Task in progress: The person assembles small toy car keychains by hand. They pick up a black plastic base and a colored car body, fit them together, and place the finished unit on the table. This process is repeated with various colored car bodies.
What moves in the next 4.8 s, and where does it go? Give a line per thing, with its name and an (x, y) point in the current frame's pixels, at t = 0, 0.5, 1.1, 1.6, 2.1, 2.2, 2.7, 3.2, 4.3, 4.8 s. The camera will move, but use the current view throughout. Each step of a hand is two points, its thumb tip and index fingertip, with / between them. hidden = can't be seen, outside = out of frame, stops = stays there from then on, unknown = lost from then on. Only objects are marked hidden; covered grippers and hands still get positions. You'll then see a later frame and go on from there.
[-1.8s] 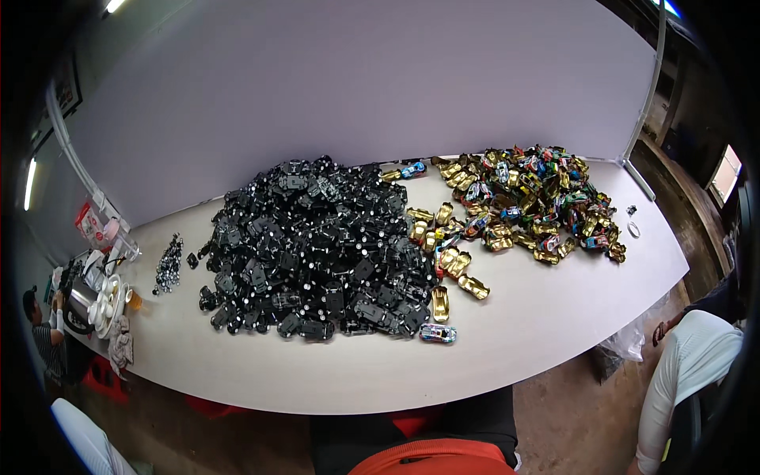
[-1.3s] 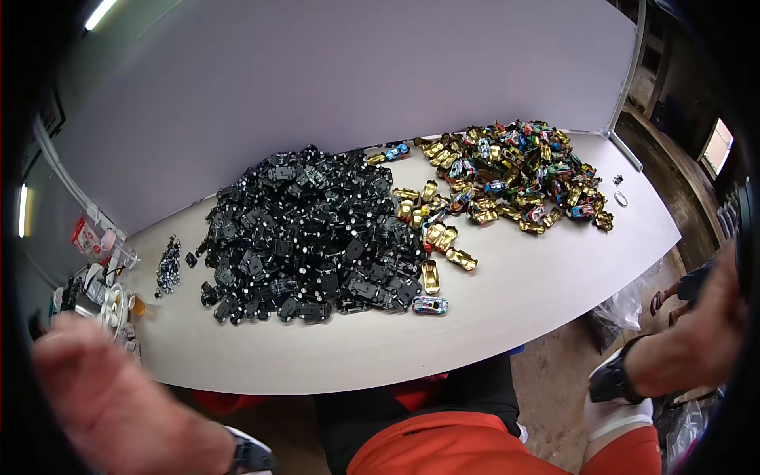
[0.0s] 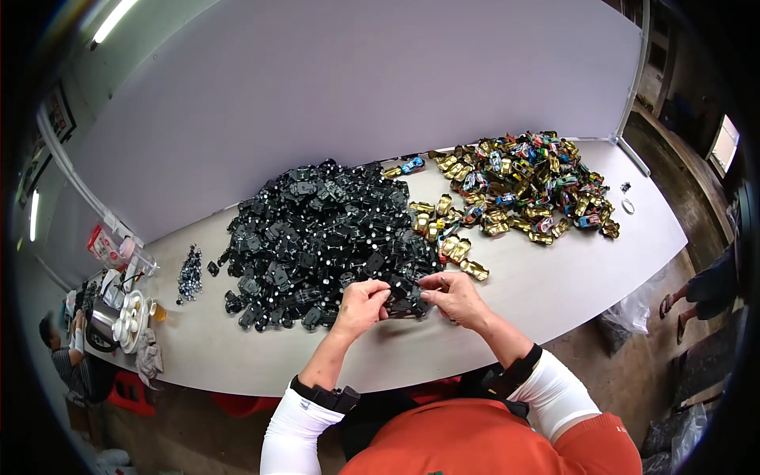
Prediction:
blue and silver car body: (442, 314) (442, 314) (468, 308) (444, 320) (419, 317) (416, 315) (435, 301) (423, 311) (400, 328) (390, 324)
black plastic car base: (404, 305) (408, 311) (411, 331) (414, 336) (397, 316) (395, 316) (390, 312) (397, 319) (401, 329) (398, 326)
left hand: (384, 290)/(387, 287) (408, 318)/(407, 299) (403, 332)/(411, 312) (412, 323)/(426, 325) (405, 324)/(403, 300) (402, 325)/(401, 299) (385, 318)/(388, 295) (394, 325)/(394, 302) (413, 338)/(408, 312) (404, 340)/(397, 308)
right hand: (428, 295)/(425, 290) (428, 311)/(426, 318) (463, 311)/(483, 305) (453, 329)/(446, 317) (424, 311)/(413, 308) (423, 310)/(412, 307) (439, 301)/(430, 290) (430, 320)/(424, 301) (419, 334)/(401, 312) (415, 334)/(401, 317)

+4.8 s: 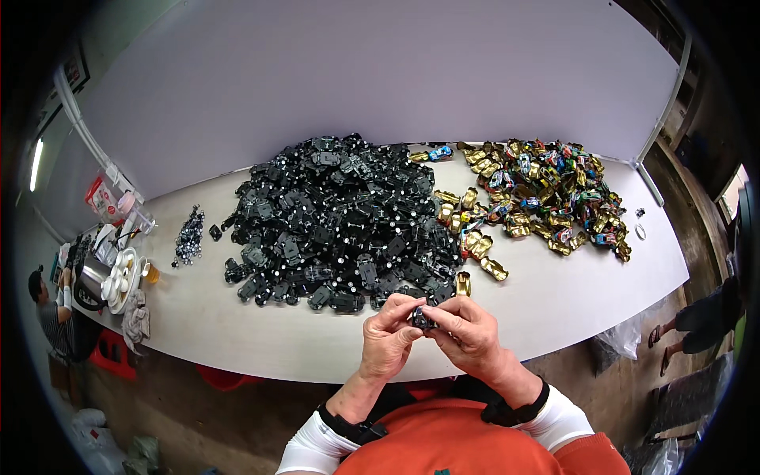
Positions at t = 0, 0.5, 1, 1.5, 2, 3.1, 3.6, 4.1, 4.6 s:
blue and silver car body: (423, 317) (433, 322) (431, 326) (436, 321) (412, 306) (423, 315) (428, 317) stops
black plastic car base: (419, 318) (428, 320) (426, 326) (434, 321) (417, 296) (411, 317) (416, 318) stops
left hand: (424, 333)/(420, 299) (432, 332)/(433, 305) (427, 334)/(431, 307) (442, 331)/(437, 303) (390, 293)/(398, 289) (412, 315)/(415, 311) (417, 317)/(420, 313) stops
right hand: (435, 328)/(426, 309) (435, 334)/(433, 307) (433, 339)/(426, 312) (440, 334)/(432, 306) (435, 323)/(434, 296) (435, 324)/(428, 321) stops

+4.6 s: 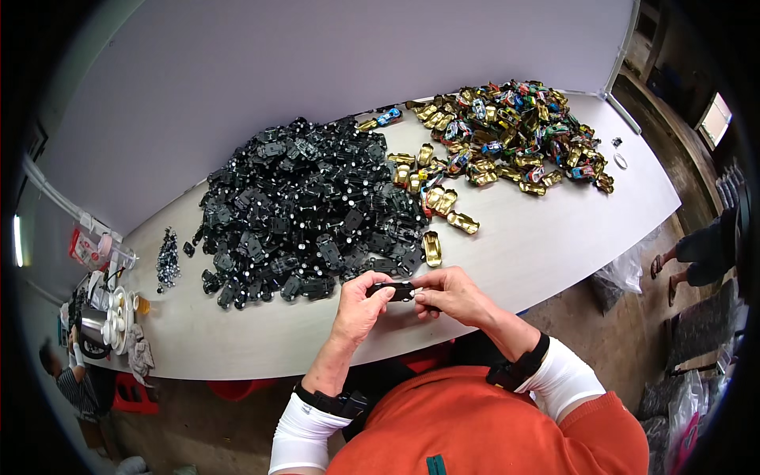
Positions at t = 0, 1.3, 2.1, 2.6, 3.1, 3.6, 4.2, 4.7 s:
blue and silver car body: (405, 290) (409, 297) (417, 317) hidden hidden hidden hidden hidden
black plastic car base: (393, 291) (403, 301) (412, 320) hidden hidden hidden hidden hidden
gold and black car body: (432, 248) (432, 248) (432, 248) (434, 248) (456, 256) (423, 269) (409, 285) (425, 281)
black plastic car base: hidden hidden hidden hidden hidden (404, 266) (401, 279) (414, 297)
left hand: (393, 289)/(393, 283) (404, 300)/(411, 299) (413, 333)/(421, 331) (429, 371)/(426, 356) (413, 270)/(405, 261) (404, 274)/(396, 260) (381, 273)/(391, 264) (418, 303)/(419, 282)
right hand: (417, 293)/(407, 291) (420, 293)/(413, 295) (438, 282)/(432, 289) (439, 247)/(449, 247) (461, 250)/(468, 248) (425, 262)/(428, 263) (429, 286)/(431, 282) (435, 277)/(442, 275)

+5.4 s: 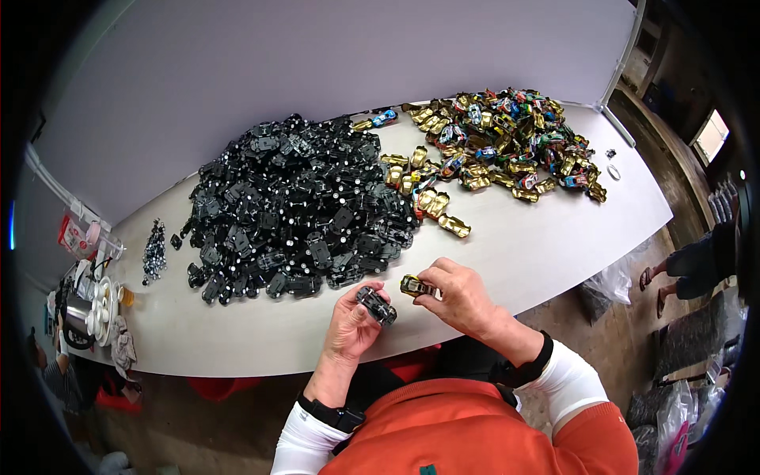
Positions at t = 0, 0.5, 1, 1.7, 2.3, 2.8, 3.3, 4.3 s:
gold and black car body: (419, 287) (419, 288) (401, 306) (403, 288) (390, 297) (396, 302) (391, 300) (388, 299)
black plastic car base: (376, 305) (378, 303) (389, 324) (369, 295) (376, 299) (385, 304) (395, 308) (374, 298)
left hand: (362, 310)/(377, 284) (364, 304)/(376, 281) (382, 300)/(402, 307) (359, 298)/(364, 274) (387, 308)/(385, 286) (396, 313)/(394, 286) (396, 309)/(391, 285) (373, 294)/(368, 288)
right hand: (420, 300)/(423, 283) (422, 298)/(423, 281) (406, 325)/(397, 305) (402, 303)/(401, 285) (400, 312)/(392, 277) (410, 317)/(396, 280) (403, 320)/(388, 279) (413, 309)/(399, 303)

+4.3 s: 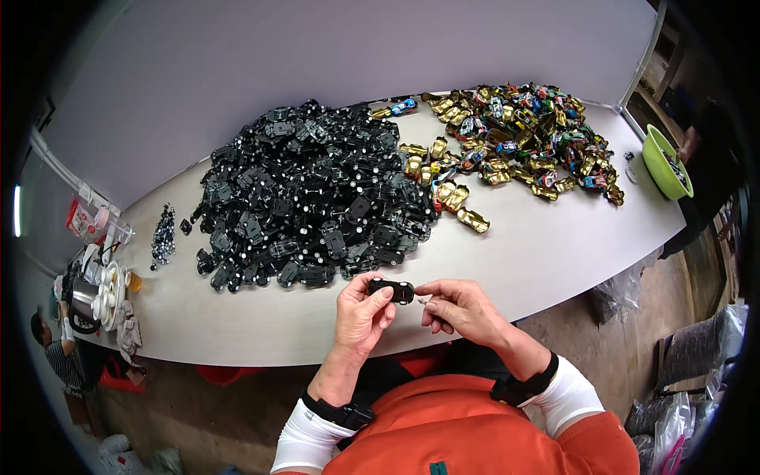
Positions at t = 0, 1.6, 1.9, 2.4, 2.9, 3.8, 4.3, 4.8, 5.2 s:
gold and black car body: (404, 292) (411, 296) (413, 303) (415, 301) (418, 305) hidden hidden hidden hidden
black plastic car base: (389, 291) (402, 301) (402, 308) (404, 305) (409, 309) hidden hidden hidden hidden
black plastic car base: (359, 267) (359, 267) (359, 267) (359, 267) (359, 267) (359, 267) (402, 266) (396, 272) (398, 271)
red, white and gold car body: (473, 220) (473, 220) (473, 220) (473, 220) (473, 220) (473, 220) (473, 220) (481, 222) (486, 231)
left hand: (389, 287)/(384, 280) (410, 302)/(413, 294) (413, 312)/(418, 306) (412, 309)/(417, 308) (419, 316)/(424, 313) (398, 335)/(404, 326) (390, 261)/(399, 248) (387, 265)/(396, 256) (385, 266)/(396, 253)
right hand: (429, 304)/(415, 297) (443, 296)/(429, 292) (432, 305)/(420, 305) (429, 300)/(415, 301) (432, 303)/(424, 306) (405, 242)/(413, 241) (451, 242)/(452, 244) (490, 229)/(490, 232) (504, 232)/(508, 231)

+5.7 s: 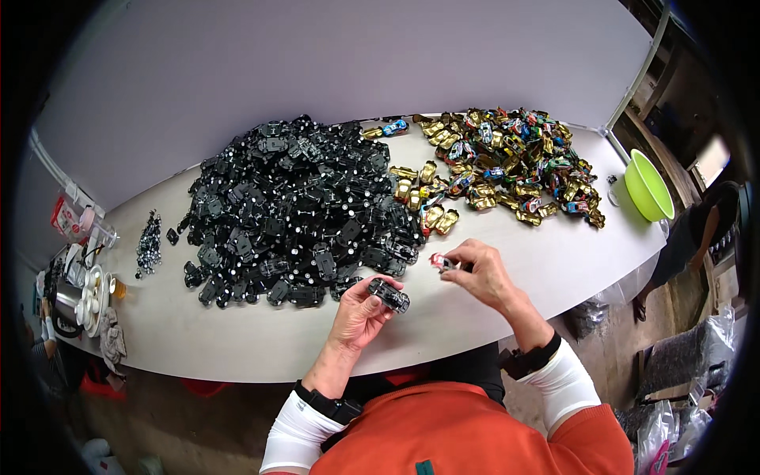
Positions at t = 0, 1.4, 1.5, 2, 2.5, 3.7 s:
black plastic car base: (388, 296) (384, 297) (384, 298) (389, 307) (392, 311) (384, 306)
red, white and gold car body: (444, 264) (397, 300) (397, 299) (400, 307) stops
left hand: (376, 297)/(388, 278) (392, 310)/(391, 286) (393, 312)/(390, 288) (401, 318)/(398, 289) (405, 325)/(401, 291) (382, 302)/(382, 297)
right hand: (446, 277)/(448, 261) (404, 317)/(394, 279) (404, 318)/(392, 282) (407, 320)/(388, 291) (406, 317)/(392, 285) (410, 313)/(403, 311)

